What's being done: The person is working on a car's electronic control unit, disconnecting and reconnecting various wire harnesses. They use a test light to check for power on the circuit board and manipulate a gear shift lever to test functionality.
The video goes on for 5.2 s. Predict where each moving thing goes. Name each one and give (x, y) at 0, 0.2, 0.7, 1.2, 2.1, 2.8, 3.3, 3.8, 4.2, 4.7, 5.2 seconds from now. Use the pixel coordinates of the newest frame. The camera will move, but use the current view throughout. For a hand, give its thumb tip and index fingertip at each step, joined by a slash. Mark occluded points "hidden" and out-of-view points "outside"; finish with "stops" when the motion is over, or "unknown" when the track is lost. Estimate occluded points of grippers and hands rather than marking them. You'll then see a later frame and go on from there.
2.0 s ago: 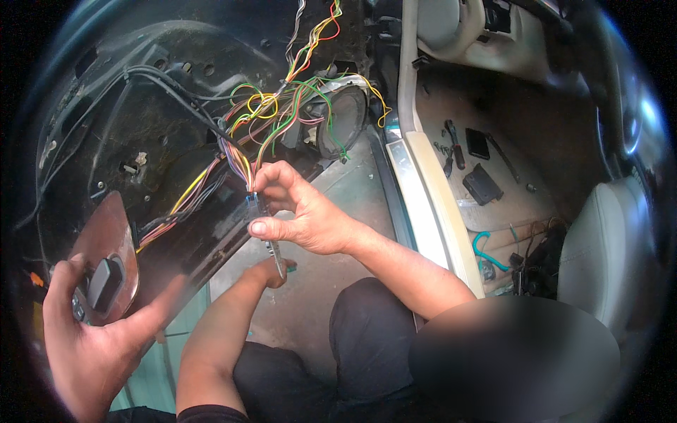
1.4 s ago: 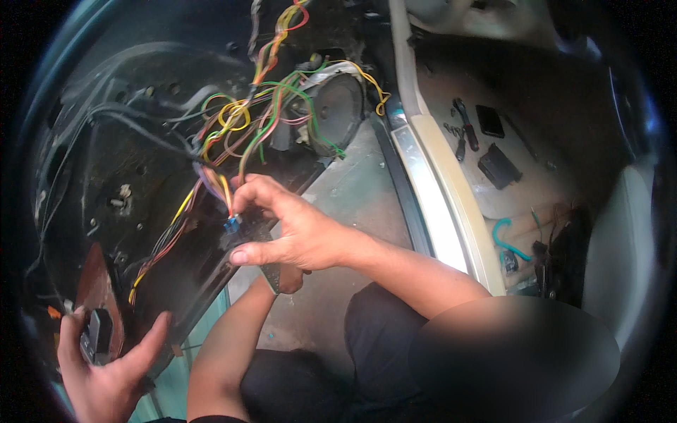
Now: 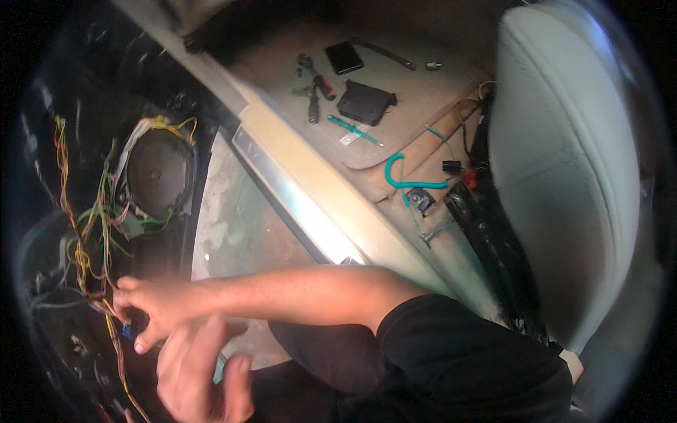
green circuit board with wired black connector block: (137, 328) (142, 320) (153, 325) (159, 327) (158, 339) (164, 332) (162, 326) (167, 322) stops
left hand: (248, 338)/(223, 299) outside/(157, 404) (150, 345)/(128, 325) (144, 332)/(133, 315) (141, 346)/(125, 315) (143, 346)/(129, 306) (144, 345)/(127, 304) (140, 345)/(129, 301) (135, 347)/(127, 297) (135, 347)/(132, 298) (136, 343)/(133, 300)
right hand: (151, 352)/(131, 320) (152, 351)/(128, 317) (153, 340)/(132, 285) (151, 346)/(132, 293) (150, 338)/(135, 313) (155, 330)/(136, 298) (154, 323)/(129, 293) (143, 288)/(137, 270) (147, 289)/(139, 273) (151, 288)/(143, 274) (144, 279)/(143, 273)

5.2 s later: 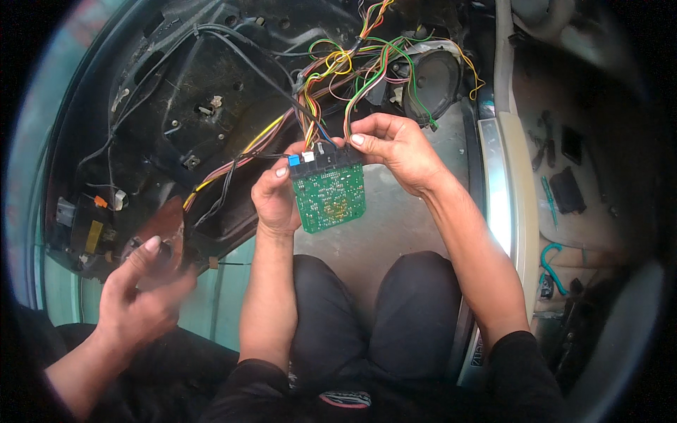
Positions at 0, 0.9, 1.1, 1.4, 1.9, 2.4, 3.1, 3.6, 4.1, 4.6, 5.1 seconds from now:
green circuit board with wired black connector block: (328, 190) (331, 191) (329, 190) (327, 187) (330, 188) (330, 189) (333, 188) (335, 194) (337, 190) (340, 193) (351, 192)
left hand: (280, 170)/(318, 139) (281, 164)/(321, 139) (280, 165)/(323, 139) (281, 166)/(318, 138) (278, 166)/(312, 138) (281, 165)/(307, 130) (283, 169)/(305, 140) (291, 175)/(307, 144) (308, 177)/(314, 145) (317, 183)/(316, 150) (311, 186)/(321, 155)
right hand: (352, 136)/(348, 130) (356, 140)/(355, 133) (354, 141)/(354, 130) (352, 146)/(350, 129) (374, 164)/(347, 136) (362, 157)/(347, 136) (361, 165)/(340, 134) (344, 174)/(331, 140) (338, 164)/(332, 142) (335, 180)/(327, 153) (326, 184)/(343, 142)

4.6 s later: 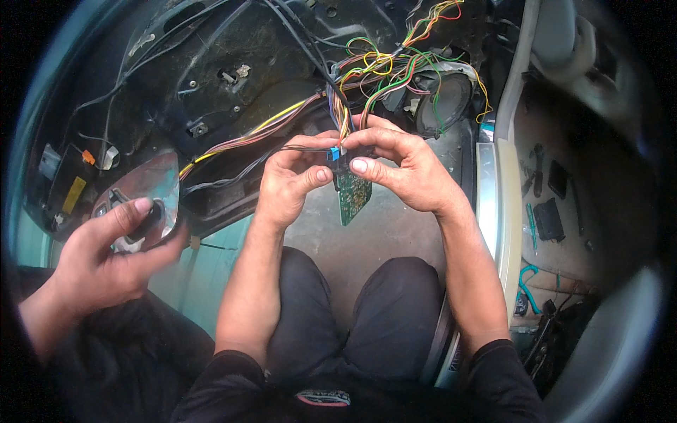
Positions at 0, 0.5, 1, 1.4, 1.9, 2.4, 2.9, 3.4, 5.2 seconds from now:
green circuit board with wired black connector block: (351, 186) (362, 187) (404, 174) (419, 168) (429, 165) (429, 163) (416, 160) (422, 167) (413, 163)
left hand: (330, 173)/(331, 141) (326, 174)/(336, 146) (315, 144)/(327, 127) (354, 163)/(349, 128) (364, 164)/(357, 125) (382, 163)/(371, 125) (371, 153)/(369, 122) (371, 159)/(371, 128) (370, 150)/(367, 124)
right hand: (352, 172)/(346, 146) (341, 175)/(362, 138) (419, 118)/(388, 110) (453, 104)/(385, 101) (466, 97)/(383, 95) (466, 96)/(386, 87) (450, 103)/(413, 88) (454, 108)/(423, 100) (452, 108)/(416, 100)

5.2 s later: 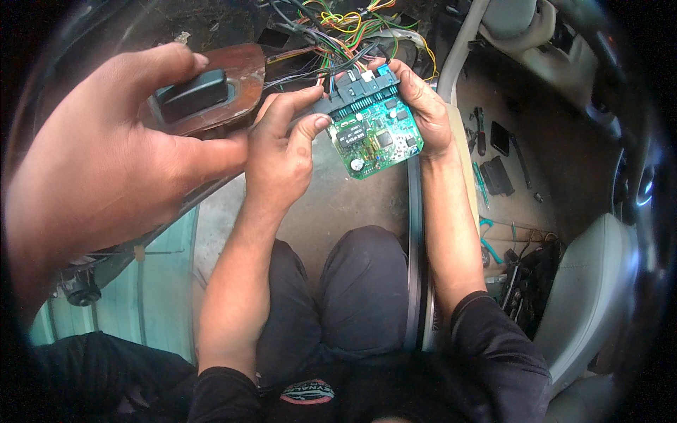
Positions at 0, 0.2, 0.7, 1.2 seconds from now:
green circuit board with wired black connector block: (370, 127) (372, 127) (369, 129) (339, 134)
left hand: (322, 117)/(319, 89) (321, 118)/(318, 92) (330, 115)/(326, 82) (291, 117)/(289, 83)
right hand: (410, 70)/(370, 63) (408, 73)/(370, 64) (399, 78)/(373, 65) (340, 102)/(326, 75)

